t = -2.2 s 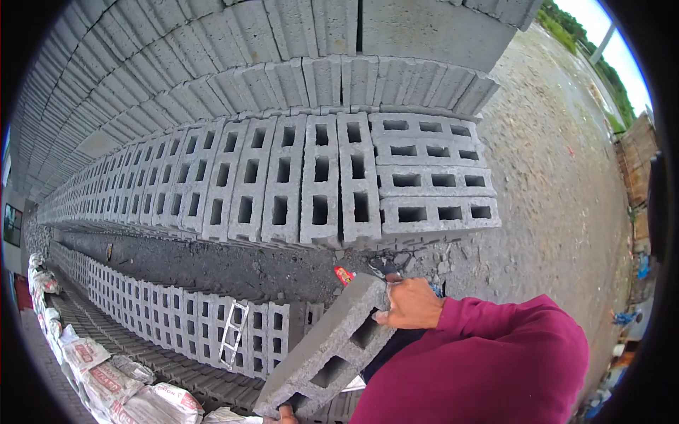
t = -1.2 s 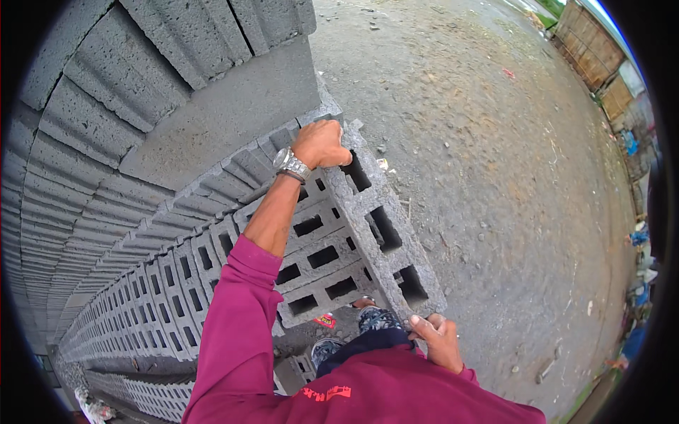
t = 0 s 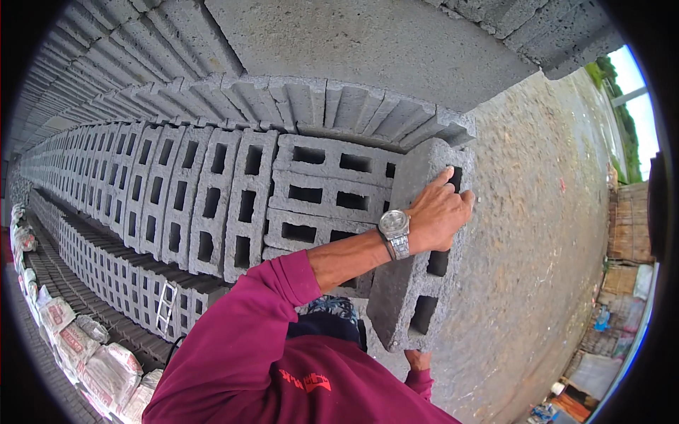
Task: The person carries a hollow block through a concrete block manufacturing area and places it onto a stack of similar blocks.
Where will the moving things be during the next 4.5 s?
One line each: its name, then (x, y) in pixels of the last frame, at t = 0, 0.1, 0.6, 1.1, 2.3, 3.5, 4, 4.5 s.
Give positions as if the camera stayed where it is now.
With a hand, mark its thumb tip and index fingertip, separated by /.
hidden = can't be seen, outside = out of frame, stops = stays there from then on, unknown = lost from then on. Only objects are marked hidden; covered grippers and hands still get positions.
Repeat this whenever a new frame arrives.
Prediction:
gray hollow concrete block: (421, 252) (423, 247) (427, 241) (433, 231) stops
gray hollow concrete block: (208, 315) (208, 315) (208, 315) (208, 315) (216, 333) (348, 251) (373, 219) (393, 226)
left hand: (443, 219)/(458, 201) (444, 215)/(459, 196) (440, 217)/(459, 183) (252, 272)/(249, 261) (215, 337)/(216, 342) (348, 323)/(340, 300) (374, 274)/(370, 251) (381, 282)/(393, 248)
right hand: (401, 332)/(412, 319) (402, 330)/(415, 317) (404, 328)/(414, 312) (391, 325)/(400, 320) (290, 356)/(295, 335) (337, 333)/(368, 328) (333, 309)/(371, 308) (351, 310)/(374, 303)

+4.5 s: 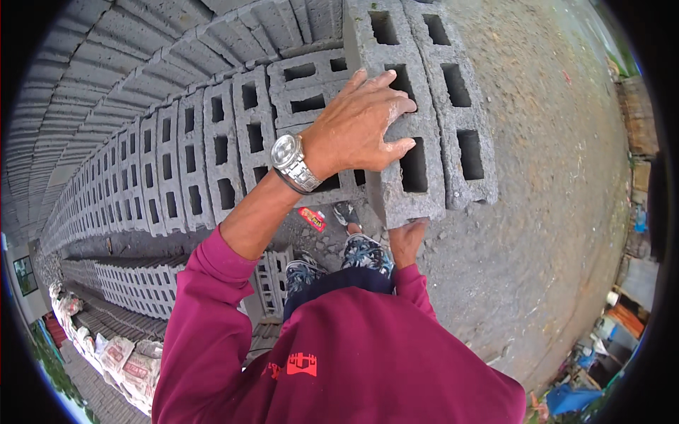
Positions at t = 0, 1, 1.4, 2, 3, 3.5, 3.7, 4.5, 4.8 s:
white ladder-shaped metal frame: hidden (216, 298) (218, 296) (181, 252) (222, 238) (216, 239) (206, 230) (214, 237) (204, 236)
gray hollow concrete block: (237, 301) (237, 301) (237, 301) (253, 297) (257, 299) (262, 301) (261, 302) (264, 302) (258, 298)
left hand: (398, 142)/(396, 104) (262, 311)/(265, 311) (233, 280)/(231, 283) (243, 261)/(248, 268) (253, 278)/(256, 285) (260, 282)/(260, 291) (258, 281)/(260, 291) (262, 282)/(263, 291) (247, 267)/(251, 275)
right hand: (390, 220)/(411, 207) (222, 286)/(218, 283) (220, 286)/(218, 284) (186, 258)/(197, 255) (226, 247)/(236, 250) (222, 249)/(232, 253) (212, 247)/(222, 251) (221, 249)/(231, 251) (217, 242)/(229, 245)

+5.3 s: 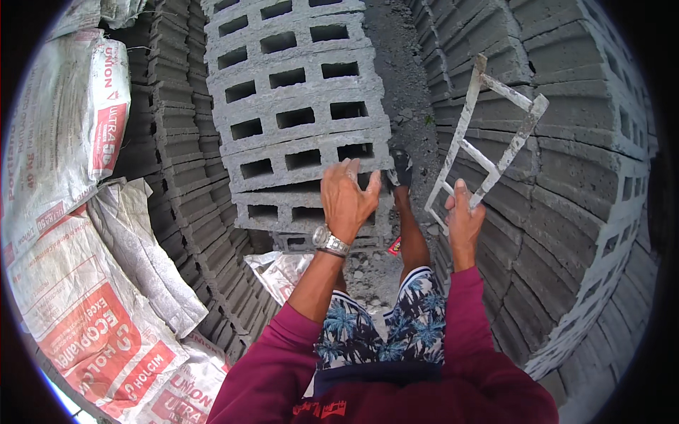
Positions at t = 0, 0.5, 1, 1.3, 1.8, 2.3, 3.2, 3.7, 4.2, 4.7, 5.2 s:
white ladder-shaped metal frame: (483, 152) (478, 121) (452, 88) (465, 111) (458, 130) (459, 100) (461, 124) (461, 133) (459, 103) (437, 100) (417, 108)
gray hollow concrete block: (303, 160) (297, 179) (290, 182) (294, 179) (295, 179) (289, 181) (294, 181) (291, 173) (286, 181) (289, 180) (291, 180)
left hand: (376, 175)/(355, 164) (386, 167)/(368, 176) (374, 175)/(353, 182) (382, 166)/(364, 174) (382, 166)/(363, 174) (377, 168)/(355, 183) (384, 172)/(365, 180) (383, 159)/(361, 172) (371, 176)/(347, 191) (368, 173)/(347, 187) (371, 169)/(354, 185)
right hand: (462, 184)/(452, 208) (460, 146)/(453, 169) (443, 109)/(436, 131) (451, 132)/(442, 154) (450, 149)/(442, 171) (448, 122)/(437, 143) (455, 150)/(445, 173) (455, 160)/(446, 183) (450, 128)/(440, 151) (439, 94)/(426, 112) (415, 115)/(407, 127)

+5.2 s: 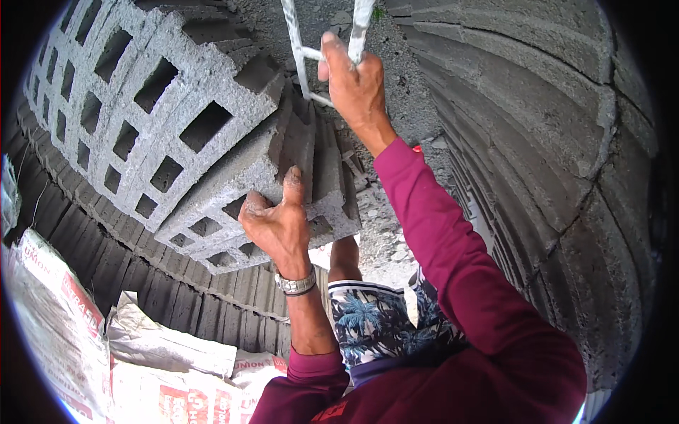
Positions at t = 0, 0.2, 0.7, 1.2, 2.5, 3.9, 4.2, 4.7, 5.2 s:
white ladder-shaped metal frame: (324, 32) (321, 28) (316, 24) (345, 45) (339, 27) (354, 65) (324, 73) (338, 53) (322, 69)
left hand: (294, 170)/(283, 200) (297, 169)/(284, 205) (301, 168)/(285, 200) (296, 170)/(280, 193) (295, 169)/(284, 200) (295, 200)/(285, 236) (287, 204)/(279, 241) (302, 202)/(283, 244) (297, 206)/(279, 249)
right hand: (322, 46)/(324, 69) (328, 33)/(322, 63) (318, 48)/(318, 76) (344, 50)/(342, 81) (336, 59)/(337, 91) (350, 111)/(347, 141) (334, 123)/(338, 136) (349, 100)/(351, 118) (346, 114)/(346, 120)

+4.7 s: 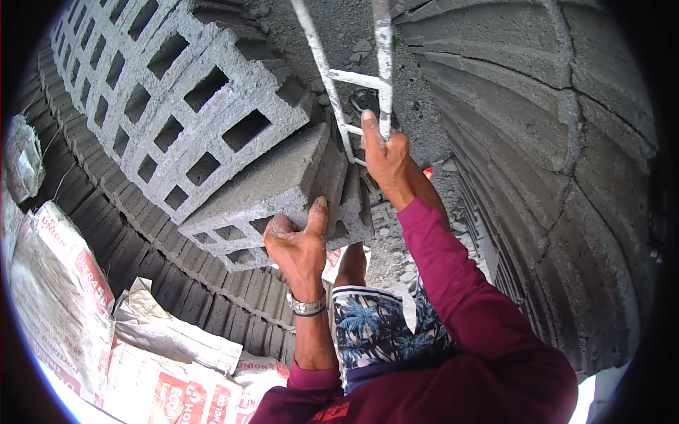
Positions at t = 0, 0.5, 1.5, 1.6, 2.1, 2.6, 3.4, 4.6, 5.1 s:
white ladder-shaped metal frame: (355, 76) (342, 90) (444, 57) (458, 55) outside (51, 215) (79, 157) (87, 252) (36, 213)
left hand: (320, 202)/(301, 239) (317, 205)/(297, 243) (349, 161)/(326, 178) (332, 167)/(313, 175) (301, 83)/(285, 110) (298, 85)/(292, 97) (252, 109)/(269, 120) (295, 81)/(295, 88) (300, 80)/(295, 96)
right hand: (364, 117)/(365, 133) (361, 129)/(361, 135) (420, 106)/(418, 136) (425, 101)/(420, 132) outside/(326, 76) (42, 219)/(81, 213) (121, 177)/(146, 171) (91, 256)/(105, 244) (76, 220)/(97, 216)

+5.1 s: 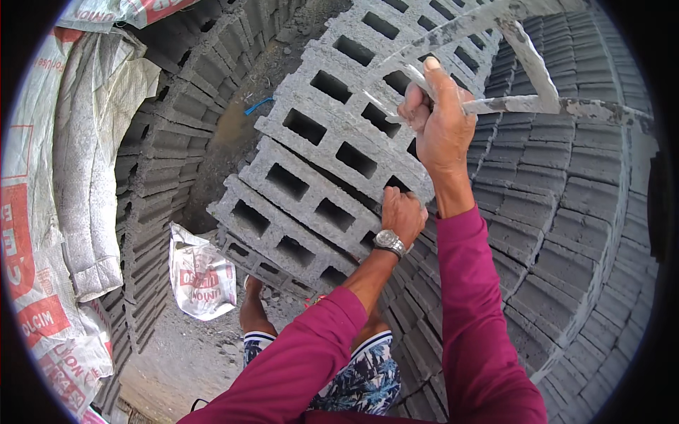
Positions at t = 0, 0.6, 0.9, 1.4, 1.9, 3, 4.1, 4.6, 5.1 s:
white ladder-shaped metal frame: (499, 69) (363, 16) outside (382, 10) (561, 173) (492, 116) (566, 188) (527, 182) (552, 226)
left hand: (426, 209)/(411, 208) (431, 207)/(422, 207) (424, 206)/(415, 205) (431, 201)/(424, 199) (422, 208)/(405, 203) (424, 207)/(411, 208) (422, 209)/(404, 206) stops
right hand: (423, 63)/(412, 93) (328, 55)/(324, 82) (347, 21)/(343, 61) (342, 50)/(337, 83) (547, 161)/(523, 192) (448, 145)/(436, 166) (551, 178)/(525, 197) (477, 185)/(463, 199) (535, 211)/(511, 224)

